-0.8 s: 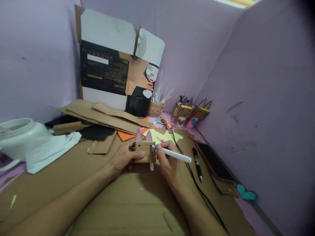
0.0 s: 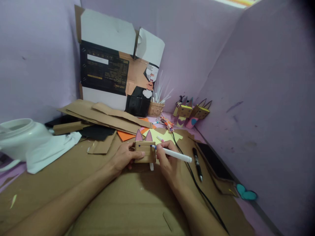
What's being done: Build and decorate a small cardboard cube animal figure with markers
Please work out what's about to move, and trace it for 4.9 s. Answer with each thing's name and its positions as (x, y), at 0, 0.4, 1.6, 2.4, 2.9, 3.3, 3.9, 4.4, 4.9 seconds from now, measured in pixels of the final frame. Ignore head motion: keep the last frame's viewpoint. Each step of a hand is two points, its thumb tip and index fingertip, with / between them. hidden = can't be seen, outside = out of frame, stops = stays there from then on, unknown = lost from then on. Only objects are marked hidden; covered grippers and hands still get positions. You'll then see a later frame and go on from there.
white marker with blue tip: (172, 153) (172, 153) (172, 153) (173, 154) (172, 153) (172, 153) (177, 154) (165, 153) (166, 155)
right hand: (158, 145)/(159, 151) (158, 145)/(159, 151) (158, 145)/(159, 151) (158, 144)/(159, 151) (158, 145)/(159, 151) (158, 145)/(158, 151) (161, 144)/(161, 150) (151, 145)/(150, 150) (151, 147)/(151, 152)

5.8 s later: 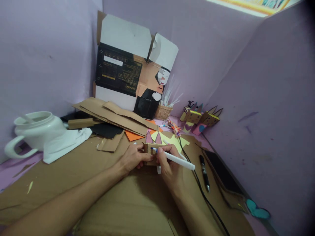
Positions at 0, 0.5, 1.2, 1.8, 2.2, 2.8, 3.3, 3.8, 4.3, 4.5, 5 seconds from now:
white marker with blue tip: (174, 159) (173, 159) (173, 159) (191, 162) (187, 159) (185, 158) (184, 158) (184, 158) (185, 157) (188, 158) (185, 157)
right hand: (160, 148)/(159, 154) (158, 150)/(158, 154) (158, 150)/(158, 155) (174, 148)/(173, 154) (172, 148)/(171, 156) (170, 147)/(170, 154) (169, 148)/(169, 154) (169, 147)/(168, 155) (171, 147)/(170, 155) (173, 147)/(172, 154) (170, 147)/(170, 154)

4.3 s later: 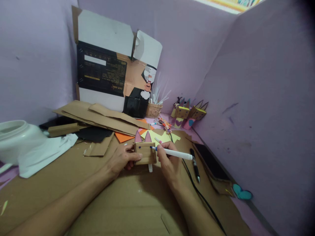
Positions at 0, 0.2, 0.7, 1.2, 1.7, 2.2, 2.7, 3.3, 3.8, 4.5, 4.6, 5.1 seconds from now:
cardboard cube animal head with pink ears: (145, 152) (145, 152) (145, 152) (145, 152) (145, 153) (142, 149) (137, 142) (126, 133) (133, 132) (139, 135) (140, 137) (142, 144)
white marker with blue tip: (173, 153) (176, 154) (173, 153) (177, 154) (174, 153) (188, 150) (180, 151) (153, 159) (159, 157) (159, 167) (160, 166) (166, 158)
white marker with purple band: (150, 168) (150, 168) (150, 168) (150, 168) (150, 168) (150, 168) (150, 168) (147, 154) (150, 148) (150, 152) (150, 152) (156, 161)
small white marker cap: hidden hidden hidden hidden hidden hidden hidden (123, 148) hidden hidden hidden (117, 152)
left hand: (143, 156)/(141, 154) (142, 156)/(141, 154) (143, 155)/(141, 153) (142, 156)/(141, 154) (142, 156)/(140, 154) (138, 151)/(139, 150) (134, 145)/(134, 145) (126, 137)/(122, 136) (136, 140)/(129, 135) (135, 142)/(130, 133) (133, 144)/(128, 133) (119, 148)/(116, 155)
right hand: (159, 145)/(160, 153) (161, 145)/(161, 152) (159, 145)/(160, 152) (161, 144)/(161, 151) (159, 145)/(159, 152) (176, 136)/(172, 138) (169, 139)/(167, 135) (146, 163)/(148, 151) (155, 155)/(156, 149) (156, 162)/(156, 154) (156, 162)/(157, 154) (158, 148)/(159, 146)

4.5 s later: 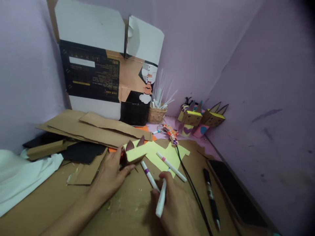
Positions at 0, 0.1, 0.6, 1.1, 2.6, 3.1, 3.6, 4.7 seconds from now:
cardboard cube animal head with pink ears: (135, 154) (136, 155) (139, 165) (139, 165) (139, 165) (139, 165) (139, 165) (131, 150)
white marker with blue tip: (161, 197) (163, 196) (169, 190) (187, 178) (208, 194) (160, 139) (152, 143) (152, 143)
white marker with purple band: (150, 176) (149, 176) (156, 193) stops
small white marker cap: hidden hidden (108, 177) (126, 197) (172, 161) hidden hidden hidden
left hand: (130, 163)/(125, 149) (128, 165)/(123, 149) (109, 174)/(107, 182) (127, 201)/(129, 204) unknown
right hand: (157, 191)/(157, 179) (157, 190)/(158, 179) (158, 176)/(160, 170) (182, 173)/(170, 177) (185, 171)/(183, 166) (162, 143)/(157, 132) (180, 145)/(181, 131) (141, 174)/(143, 149)

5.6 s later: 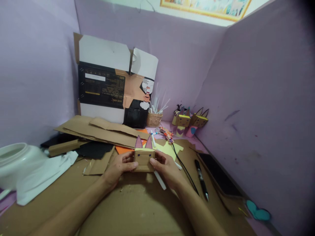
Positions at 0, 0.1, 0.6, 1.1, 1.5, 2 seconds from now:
cardboard cube animal head with pink ears: (144, 159) (144, 160) (144, 158) (142, 155) (143, 158) (134, 147)
left hand: (140, 164)/(141, 153) (140, 165)/(142, 153) (140, 163)/(143, 153) (140, 161)/(141, 152) (140, 165)/(141, 154) (133, 155)/(133, 146)
right hand: (149, 161)/(146, 152) (149, 160)/(145, 152) (149, 158)/(145, 152) (148, 163)/(152, 156) (151, 160)/(153, 162) (161, 150)/(160, 153)

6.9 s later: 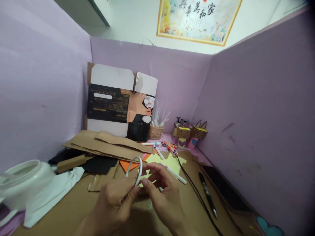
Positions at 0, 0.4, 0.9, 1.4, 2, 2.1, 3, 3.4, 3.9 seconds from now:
thin white tape roll: (134, 172) (130, 172) (126, 167) (115, 176) (113, 179) (114, 178) (118, 177) (122, 170) (133, 174)
right hand: (143, 179)/(143, 168) (140, 184)/(138, 178) (146, 172)/(144, 171) (138, 179)/(137, 179) (138, 183)/(135, 184) (139, 184)/(134, 186) (158, 187)/(159, 202) (149, 174)/(146, 176) (138, 188)/(137, 169)

